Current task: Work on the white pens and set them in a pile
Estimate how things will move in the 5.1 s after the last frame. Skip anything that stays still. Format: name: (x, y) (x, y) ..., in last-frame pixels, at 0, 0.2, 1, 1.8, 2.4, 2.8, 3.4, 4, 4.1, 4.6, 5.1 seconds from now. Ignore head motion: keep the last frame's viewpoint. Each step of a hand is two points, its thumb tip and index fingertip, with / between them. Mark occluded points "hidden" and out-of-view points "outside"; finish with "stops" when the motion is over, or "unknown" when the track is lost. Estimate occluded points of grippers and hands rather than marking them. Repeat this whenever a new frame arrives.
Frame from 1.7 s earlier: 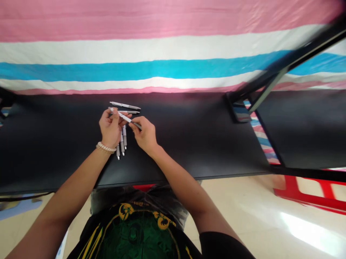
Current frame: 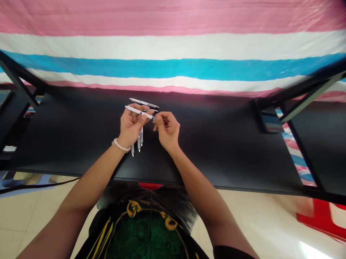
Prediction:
white pen with grey grip: (145, 114) (144, 114) (143, 114) (143, 115) (143, 115) (142, 115) (133, 125) (132, 125) (131, 123) (149, 108) (152, 107)
left hand: (147, 116)/(139, 109) (147, 116)/(139, 109) (144, 115)/(139, 106) (146, 116)/(140, 107) (146, 115)/(141, 108) (146, 115)/(140, 110) (116, 103)/(120, 118) (115, 106)/(119, 118) (115, 105)/(121, 117) (133, 105)/(146, 108) (136, 109)/(135, 111)
right hand: (156, 115)/(157, 118) (153, 118)/(157, 115) (154, 120)/(151, 118) (153, 118)/(152, 120) (151, 119)/(150, 120) (149, 120)/(149, 128) (161, 111)/(152, 118) (150, 118)/(148, 122) (141, 128)/(143, 122) (154, 116)/(152, 114) (161, 114)/(157, 107)

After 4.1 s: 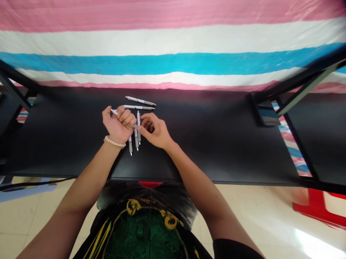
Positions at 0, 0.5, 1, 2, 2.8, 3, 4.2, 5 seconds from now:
white pen with grey grip: (129, 122) (146, 106) (149, 105) (145, 103) stops
left hand: (111, 104)/(118, 116) (129, 103)/(143, 106) (133, 107)/(132, 110) (134, 109)/(133, 110) (137, 111)/(135, 112) stops
right hand: (138, 126)/(141, 120) (152, 114)/(150, 112) (159, 112)/(154, 104) (162, 111)/(159, 97) (278, 123)/(276, 123) (274, 121)/(279, 118) (271, 119)/(274, 118) (269, 119)/(273, 119)

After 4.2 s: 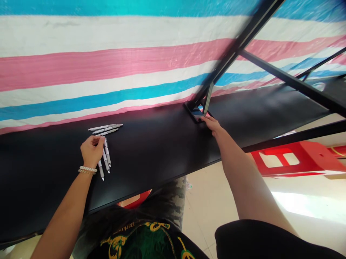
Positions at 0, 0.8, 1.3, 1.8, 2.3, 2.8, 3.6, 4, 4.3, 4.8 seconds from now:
white pen with grey grip: (108, 153) (108, 153) (108, 153) (108, 153) (108, 153) (108, 153) (109, 151) (108, 145) (104, 140) (103, 137)
left hand: (103, 137)/(103, 138) (104, 138)/(103, 138) (103, 137)/(103, 138) (104, 138)/(103, 139) (106, 138)/(105, 136) (107, 139)/(108, 138) (109, 133)/(110, 133) (97, 131)/(102, 130) (97, 132)/(99, 128) (98, 133)/(98, 133)
right hand: (200, 117)/(202, 117) (200, 118)/(203, 117) (202, 116)/(202, 117) (204, 116)/(202, 117) (200, 121)/(206, 119) (114, 167)/(113, 158) (111, 158)/(111, 158) (114, 152)/(113, 152) (110, 144)/(113, 142) (114, 140)/(111, 141)

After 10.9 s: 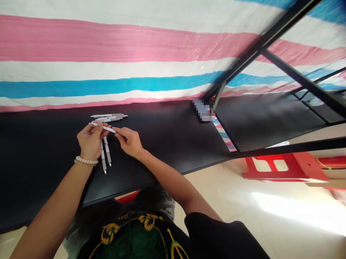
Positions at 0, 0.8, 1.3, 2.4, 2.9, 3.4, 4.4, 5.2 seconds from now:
white pen with grey grip: (109, 129) (109, 129) (111, 130) (111, 130) (109, 128) (108, 128) (93, 142) (95, 136)
left hand: (101, 122)/(100, 124) (98, 121)/(98, 123) (103, 122)/(102, 123) (104, 123)/(103, 119) (98, 121)/(98, 121) (98, 121)/(98, 122) (75, 120)/(83, 128) (69, 119)/(83, 126)
right hand: (116, 134)/(111, 129) (117, 133)/(114, 129) (116, 133)/(117, 133) (117, 130)/(116, 135) (116, 130)/(117, 132) (116, 131)/(116, 131) (112, 134)/(112, 139) (105, 147)/(105, 141)

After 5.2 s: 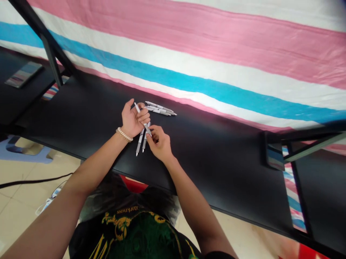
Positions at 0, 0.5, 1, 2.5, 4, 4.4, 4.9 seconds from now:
white pen with grey grip: (144, 120) (160, 117) (163, 114) stops
white pen with grey grip: (145, 138) (145, 138) (145, 138) (156, 121) (155, 119) (156, 121) (157, 116)
left hand: (134, 97)/(141, 108) (138, 103)/(142, 100) (143, 109)/(143, 109) (149, 111)/(148, 112) (148, 110)/(148, 110) (150, 111)/(149, 111) (137, 103)/(138, 105)
right hand: (148, 134)/(149, 128) (169, 122)/(169, 119) (156, 130)/(156, 125) (164, 126)/(160, 132) (160, 126)/(161, 122) (159, 127)/(161, 118) (168, 125)/(163, 121)

